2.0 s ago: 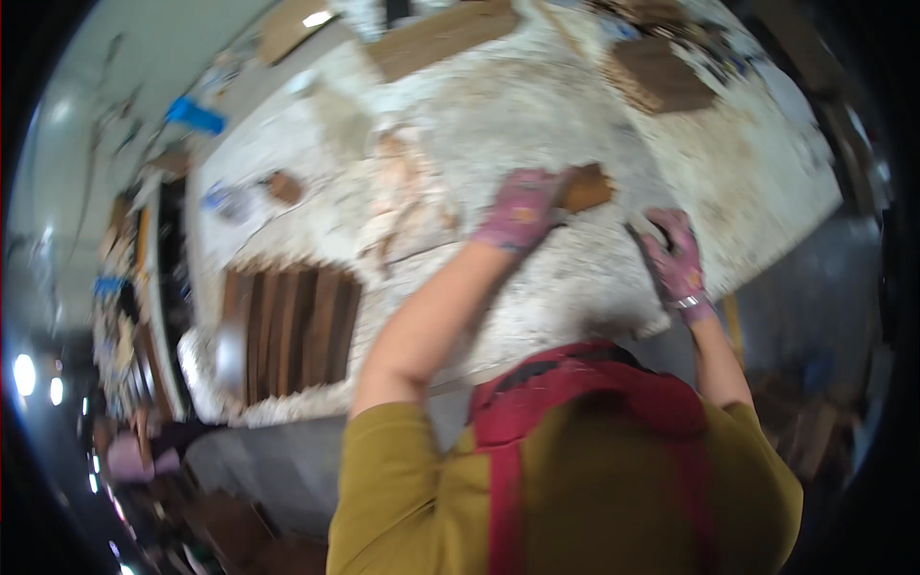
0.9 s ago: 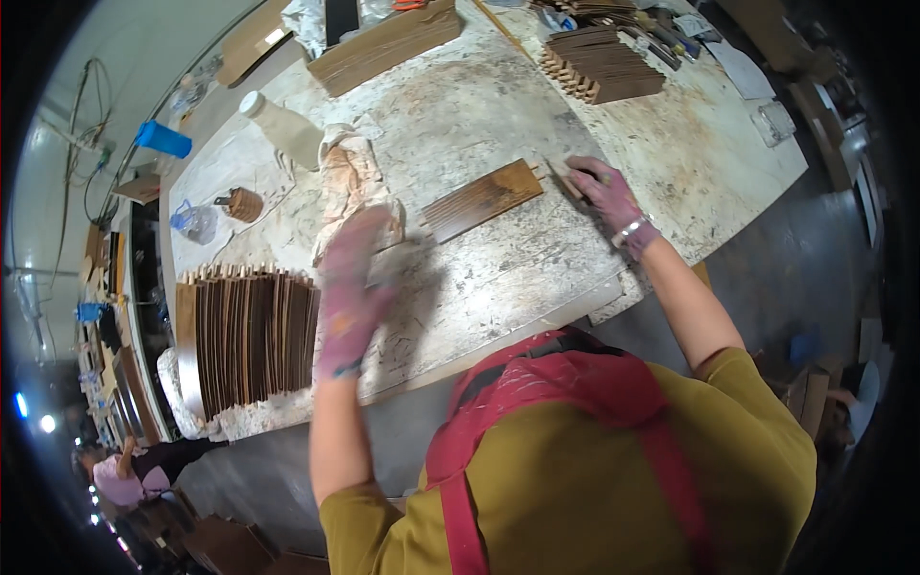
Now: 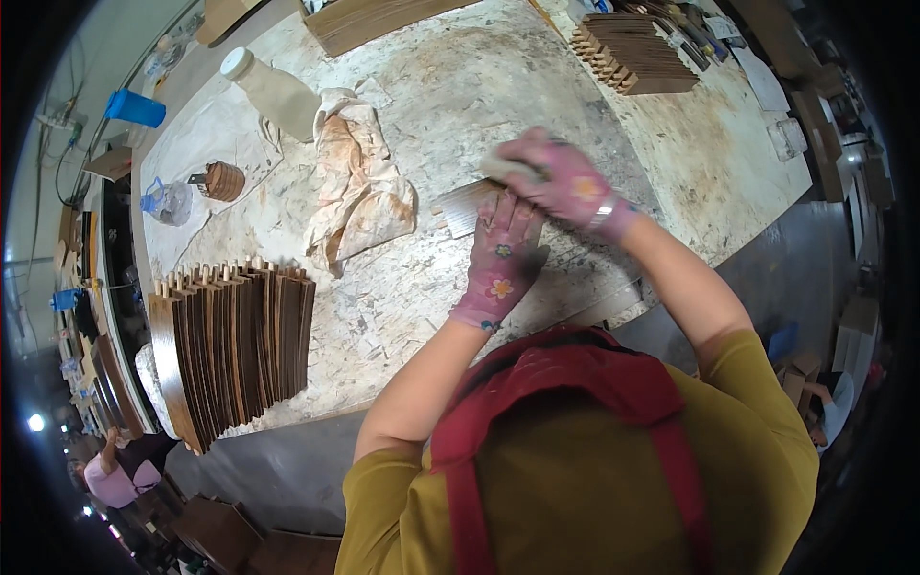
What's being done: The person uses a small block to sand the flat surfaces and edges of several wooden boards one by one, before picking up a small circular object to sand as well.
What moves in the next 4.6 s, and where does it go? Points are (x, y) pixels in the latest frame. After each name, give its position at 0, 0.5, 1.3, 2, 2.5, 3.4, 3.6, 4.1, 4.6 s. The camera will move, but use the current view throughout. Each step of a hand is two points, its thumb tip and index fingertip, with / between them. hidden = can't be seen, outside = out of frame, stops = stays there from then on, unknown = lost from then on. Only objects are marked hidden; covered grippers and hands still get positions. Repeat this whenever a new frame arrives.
brown wooden board with dowels: (496, 200) (508, 196) (512, 193) (517, 205) (499, 223) stops
small sanding block: (503, 170) (581, 149) (579, 123) (581, 150) (572, 141) (483, 185) (449, 185) (301, 189) (262, 179)
small metal putty scraper: (198, 178) (198, 178) (198, 178) (198, 178) (198, 178) (198, 178) (198, 178) (198, 178) (219, 172)
left hand: (540, 244)/(542, 207) (548, 246)/(544, 203) (497, 225)/(481, 176) (487, 253)/(473, 200) (359, 217)/(366, 209) (140, 367)/(139, 359) (72, 331)/(65, 301) (180, 185)/(181, 173) (213, 178)/(210, 179)
right hand: (508, 180)/(502, 162) (576, 150)/(576, 139) (574, 118)/(573, 107) (596, 156)/(587, 140) (596, 137)/(568, 133) (501, 174)/(475, 184) (462, 175)/(437, 184) (310, 168)/(303, 183) (262, 166)/(263, 172)

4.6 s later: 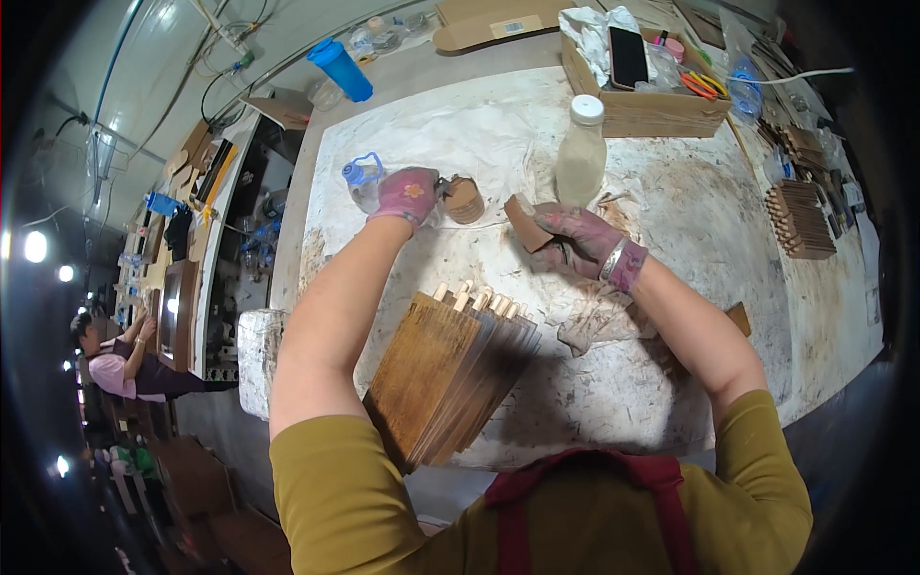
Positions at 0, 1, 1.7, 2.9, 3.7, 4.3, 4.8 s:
small sanding block: (526, 224) (460, 177) (484, 178) (486, 179) (493, 186) (570, 260) (770, 327)
left hand: (441, 190)/(431, 188) (411, 164)/(416, 173) (435, 163)/(430, 170) (446, 184)/(447, 174) (442, 182)/(440, 174) (384, 168)/(401, 144) (699, 376)/(698, 336)
right hand: (539, 214)/(522, 216) (481, 182)/(458, 161) (489, 165)/(483, 177) (488, 165)/(488, 183) (493, 173)/(489, 183) (585, 270)/(579, 243) (772, 333)/(777, 311)

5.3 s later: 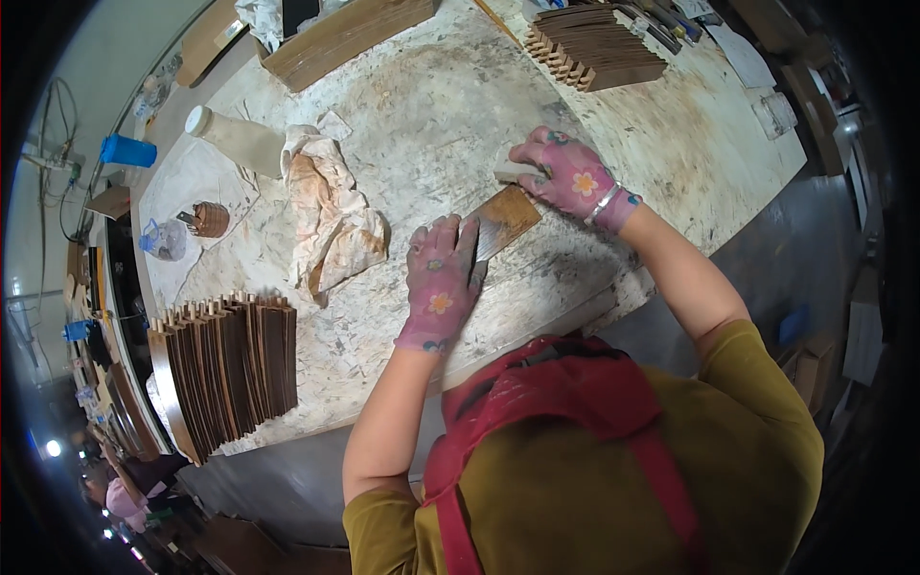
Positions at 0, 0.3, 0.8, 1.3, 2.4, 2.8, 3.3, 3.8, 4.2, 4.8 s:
brown wooden board with dowels: (486, 231) (488, 231) (491, 231) (488, 230) (472, 244) (469, 243) (469, 243) (469, 240) (478, 231) (484, 229)
small sanding block: (517, 172) (520, 185) (511, 183) (530, 165) (431, 244) (524, 198) (489, 228) (471, 249) (467, 269) (460, 276)
stained white rag: (329, 208) (329, 208) (329, 208) (329, 208) (329, 208) (322, 196) (381, 188) (340, 185) (380, 153) (439, 118)
left hand: (483, 265)/(473, 218) (483, 266)/(474, 221) (481, 264)/(472, 222) (491, 263)/(487, 228) (534, 288)/(523, 261) (369, 247)/(349, 213) (418, 239)/(399, 219) (392, 209)/(384, 193) (425, 172)/(416, 150) (476, 174)/(477, 144)
right hand: (525, 180)/(517, 160) (529, 193)/(519, 171) (528, 190)/(516, 171) (538, 175)/(530, 155) (444, 243)/(436, 227) (538, 191)/(516, 176) (509, 218)/(477, 213) (501, 245)/(471, 237) (481, 275)/(464, 261) (475, 287)/(459, 268)

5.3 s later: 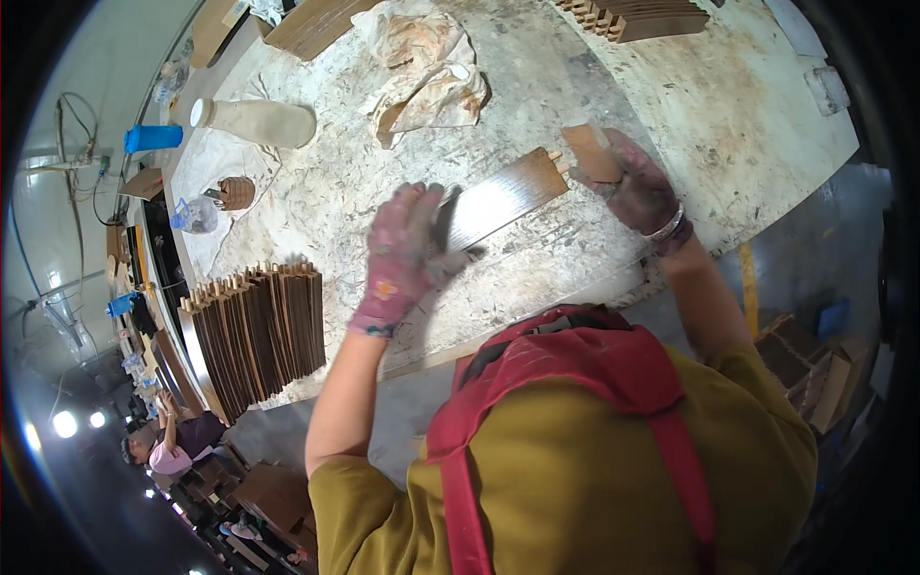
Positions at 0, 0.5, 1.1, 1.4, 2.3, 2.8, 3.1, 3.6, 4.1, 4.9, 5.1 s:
brown wooden board with dowels: (499, 201) (489, 201) (481, 206) (509, 223) (472, 221) (476, 231) (448, 240) (442, 232) (451, 232) (438, 211) (440, 210)
small sanding block: (591, 154) (604, 153) (574, 171) (579, 175) (517, 260) (550, 129) (537, 149) (518, 162) (515, 164) (497, 156) (485, 153)
left hand: (455, 237)/(433, 187) (471, 252)/(445, 203) (444, 234)/(486, 228) (479, 244)/(485, 225) (465, 264)/(450, 222) (445, 274)/(471, 243) (405, 277)/(458, 260) (426, 288)/(423, 270) (429, 287)/(424, 259) (442, 248)/(426, 219) (445, 241)/(435, 209)
right hand: (615, 143)/(576, 133) (629, 147)/(602, 130) (599, 161)/(570, 152) (606, 165)/(574, 156) (538, 273)/(520, 248) (561, 135)/(554, 109) (548, 151)/(536, 130) (529, 160)/(518, 143) (524, 162)/(519, 141) (505, 154)/(504, 139) (488, 156)/(492, 138)

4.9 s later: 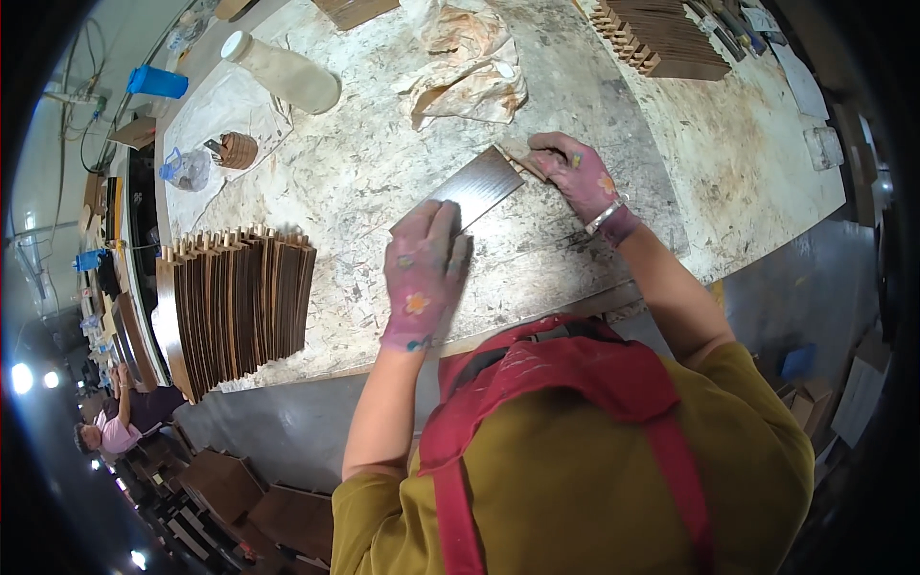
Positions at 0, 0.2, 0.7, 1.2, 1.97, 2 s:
small sanding block: (523, 158) (512, 153) (549, 217) (434, 264) (440, 229) (436, 242)
left hand: (457, 238)/(447, 206) (460, 232)/(456, 198) (443, 216)/(447, 187) (438, 208)/(447, 183) (522, 258)/(508, 218) (525, 258)/(509, 219)
right hand: (534, 157)/(531, 143) (516, 156)/(520, 140) (552, 229)/(553, 201) (443, 270)/(432, 265) (468, 222)/(448, 209) (456, 236)/(436, 228)

